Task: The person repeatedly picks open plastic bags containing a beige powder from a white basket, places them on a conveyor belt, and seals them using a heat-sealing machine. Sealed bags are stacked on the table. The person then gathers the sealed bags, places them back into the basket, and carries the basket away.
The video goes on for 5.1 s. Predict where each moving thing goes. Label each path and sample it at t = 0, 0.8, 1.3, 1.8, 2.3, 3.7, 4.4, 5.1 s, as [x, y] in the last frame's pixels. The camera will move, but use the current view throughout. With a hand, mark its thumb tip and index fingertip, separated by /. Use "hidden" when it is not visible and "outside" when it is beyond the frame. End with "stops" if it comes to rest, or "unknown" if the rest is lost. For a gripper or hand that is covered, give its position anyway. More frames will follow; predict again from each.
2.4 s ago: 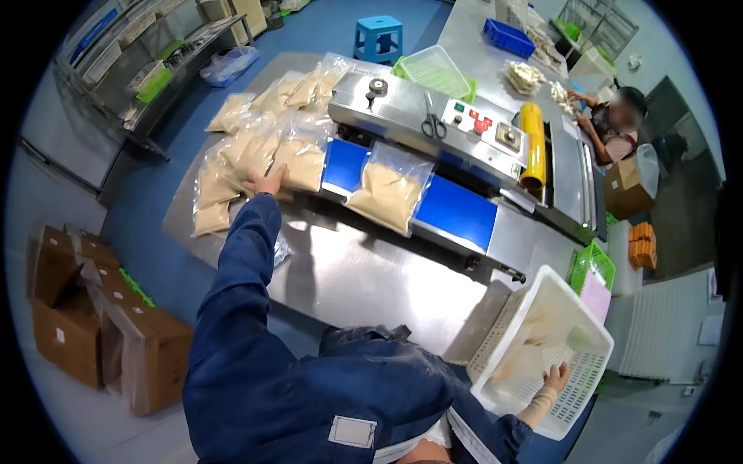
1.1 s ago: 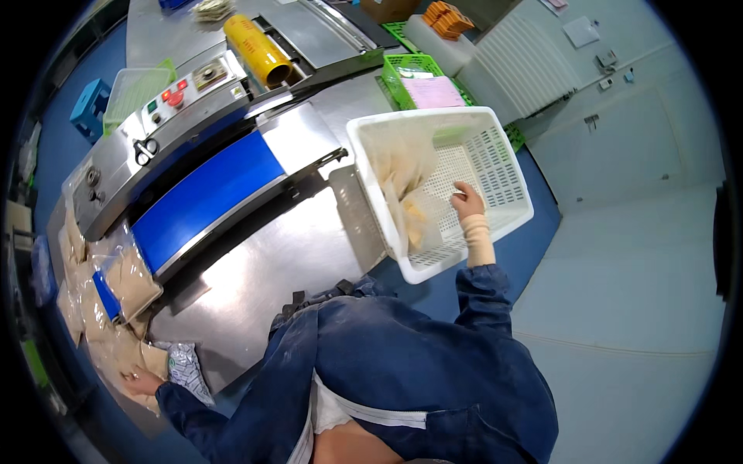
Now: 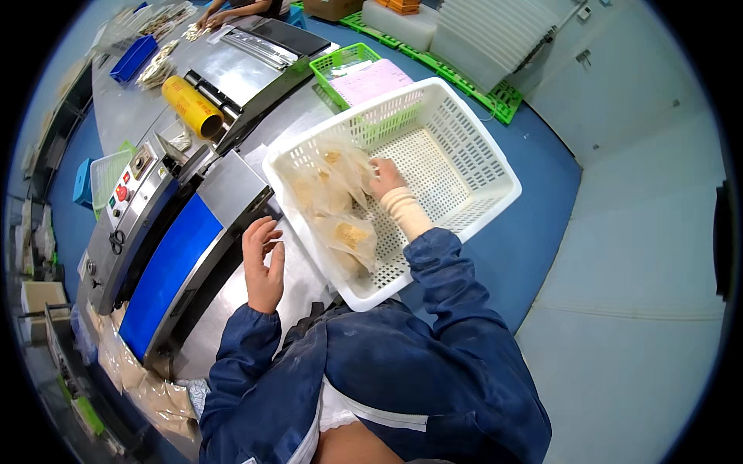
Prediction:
clear plastic bag of beige powder: [358, 174] [372, 161] [374, 120] [233, 219] [245, 204] [251, 211] [229, 227] [229, 227]
left hand: [279, 246]/[274, 223] [290, 247]/[284, 228] [248, 184]/[238, 155] [159, 219]/[160, 220] [183, 212]/[185, 214] [184, 204]/[190, 205] [144, 266]/[141, 262] [143, 410]/[131, 407]
right hand: [371, 182]/[370, 164] [371, 152]/[370, 149] [378, 129]/[371, 112] [242, 151]/[219, 175] [230, 164]/[232, 169] [220, 157]/[230, 166] [205, 174]/[207, 169] [238, 176]/[236, 171]

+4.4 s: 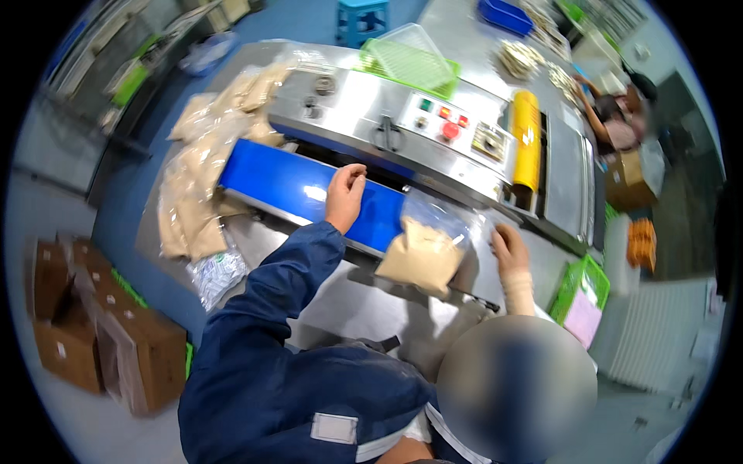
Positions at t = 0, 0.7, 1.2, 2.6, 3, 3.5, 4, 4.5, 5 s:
clear plastic bag of beige powder: hidden hidden hidden [508, 425] [501, 440] [467, 292] [484, 284] [486, 271] [470, 260]
left hand: [362, 177]/[363, 169] [168, 200]/[162, 183] [322, 301]/[344, 274] [483, 407]/[502, 400] [481, 416]/[505, 399] [435, 239]/[441, 246] [473, 228]/[474, 236] [469, 213]/[469, 219] [446, 201]/[444, 207]
right hand: [496, 235]/[496, 229] [534, 332]/[532, 318] [409, 316]/[443, 285] [509, 442]/[513, 433] [539, 438]/[534, 426] [511, 283]/[500, 280] [525, 267]/[515, 271] [523, 248]/[513, 256] [507, 233]/[497, 244]

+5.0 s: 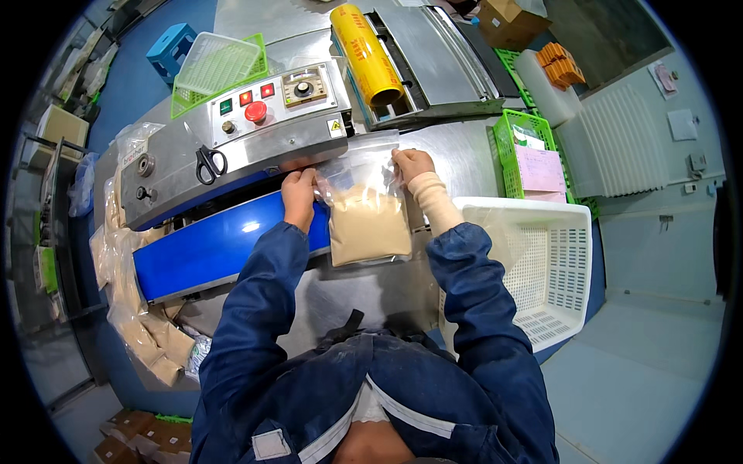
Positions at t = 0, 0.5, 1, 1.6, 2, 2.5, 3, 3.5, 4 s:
clear plastic bag of beige powder: [365, 209] [329, 222] [160, 315] stops
clear plastic bag of beige powder: hidden hidden hidden [482, 244] [511, 250] [510, 262] [391, 215] [388, 206] [391, 208]
left hand: [312, 167]/[315, 174] [279, 179]/[282, 183] [226, 235]/[224, 225] [291, 259]/[295, 245] [385, 269]/[392, 256] [489, 262]/[481, 197] [353, 195]/[363, 193] [364, 186]/[368, 178] [349, 167]/[354, 172]
right hand: [394, 152]/[393, 168] [359, 157]/[359, 171] [434, 172]/[428, 165] [494, 263]/[499, 257] [536, 266]/[532, 265] [568, 283]/[557, 274] [442, 190]/[430, 192] [433, 175]/[421, 178] [439, 169]/[428, 176]

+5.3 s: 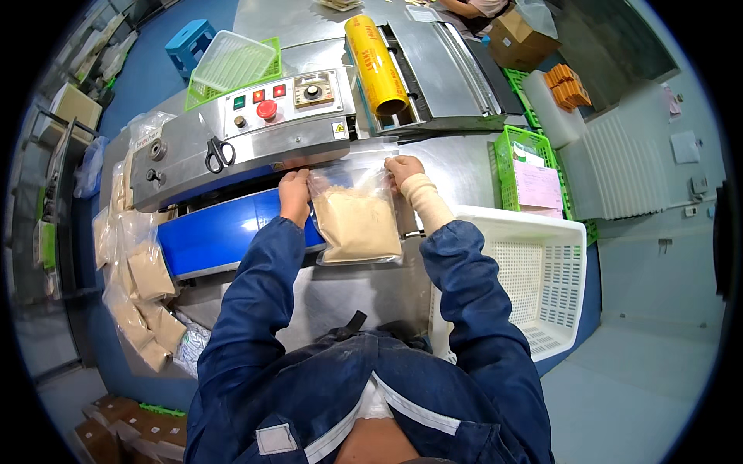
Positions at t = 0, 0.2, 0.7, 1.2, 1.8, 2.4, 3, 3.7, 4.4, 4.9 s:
clear plastic bag of beige powder: [147, 267] [147, 267] [147, 267] [144, 257] [195, 327] [236, 320] [227, 310] stops
clear plastic bag of beige powder: [355, 212] [341, 214] [194, 279] [194, 279] [194, 279] [194, 279] [194, 279] [194, 279] [133, 263] [150, 295]
clear plastic bag of beige powder: hidden hidden hidden hidden hidden hidden [466, 271] [468, 260] [515, 283] [485, 290]
left hand: [306, 170]/[309, 173] [294, 172]/[296, 177] [169, 231]/[143, 230] [143, 257]/[129, 260] [197, 344]/[193, 336] [243, 337]/[228, 320] [270, 332]/[268, 318] [311, 341]/[310, 328] [142, 270]/[151, 275] [159, 329]/[151, 319]
right hand: [384, 160]/[383, 169] [372, 159]/[371, 168] [387, 177]/[380, 175] [453, 217]/[444, 211] [434, 239]/[425, 227] [477, 289]/[469, 276] [492, 303]/[496, 291] [462, 271]/[477, 252] [556, 293]/[552, 285] [561, 295]/[556, 279]

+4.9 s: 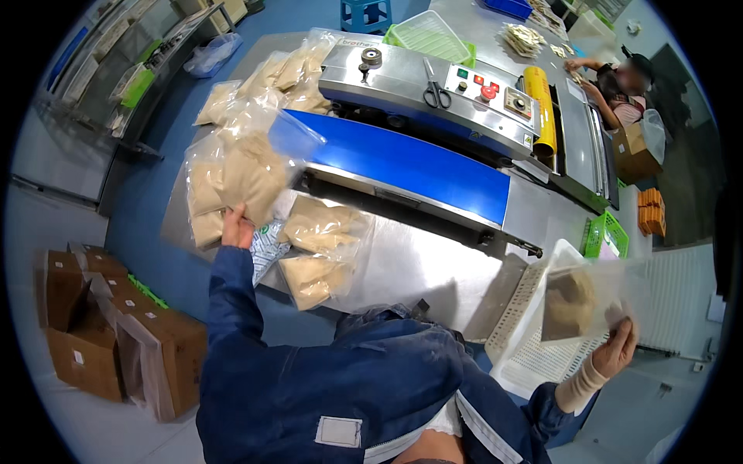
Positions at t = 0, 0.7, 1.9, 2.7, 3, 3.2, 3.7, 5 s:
clear plastic bag of beige powder: [260, 168] [327, 205] stops
clear plastic bag of beige powder: [580, 302] [513, 259] [513, 219] [531, 225] [530, 222] [528, 218] [521, 209] [468, 198]
left hand: [241, 206]/[236, 194] [350, 225]/[354, 207] [488, 192]/[486, 195] [509, 176]/[513, 186] [506, 174]/[510, 180] [504, 170]/[507, 176] [491, 161]/[495, 167] [382, 159]/[380, 151]
right hand: [625, 326]/[626, 313] [551, 253]/[541, 244] [536, 224]/[527, 223] [562, 214]/[554, 219] [560, 206]/[552, 212] [557, 202]/[550, 209] [548, 189]/[541, 198] [599, 268]/[594, 266]

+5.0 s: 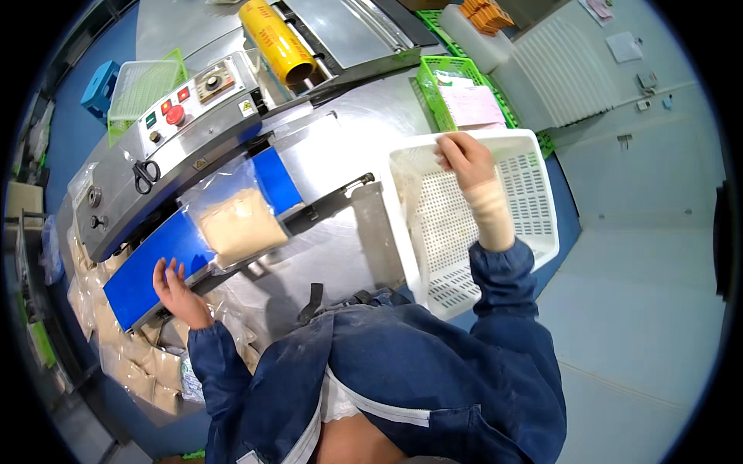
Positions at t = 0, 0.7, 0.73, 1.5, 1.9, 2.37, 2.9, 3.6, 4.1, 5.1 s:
clear plastic bag of beige powder: [416, 238] [426, 263] [428, 262] [473, 282] [329, 221] [294, 187] [330, 176] [298, 174] [272, 193] [220, 228]
left hand: [167, 269]/[163, 259] [300, 253]/[305, 241] [309, 250]/[314, 239] [415, 218]/[424, 191] [296, 200]/[301, 195] [245, 159]/[251, 158] [282, 138]/[293, 141] [245, 150]/[251, 150] [218, 169]/[225, 169] [218, 240]/[214, 225]
right hand: [440, 144]/[433, 144] [424, 285]/[426, 270] [430, 282]/[430, 269] [511, 253]/[494, 256] [397, 181]/[380, 169] [334, 136]/[327, 143] [360, 117]/[357, 130] [315, 116]/[320, 128] [283, 130]/[289, 142] [398, 225]/[408, 214]

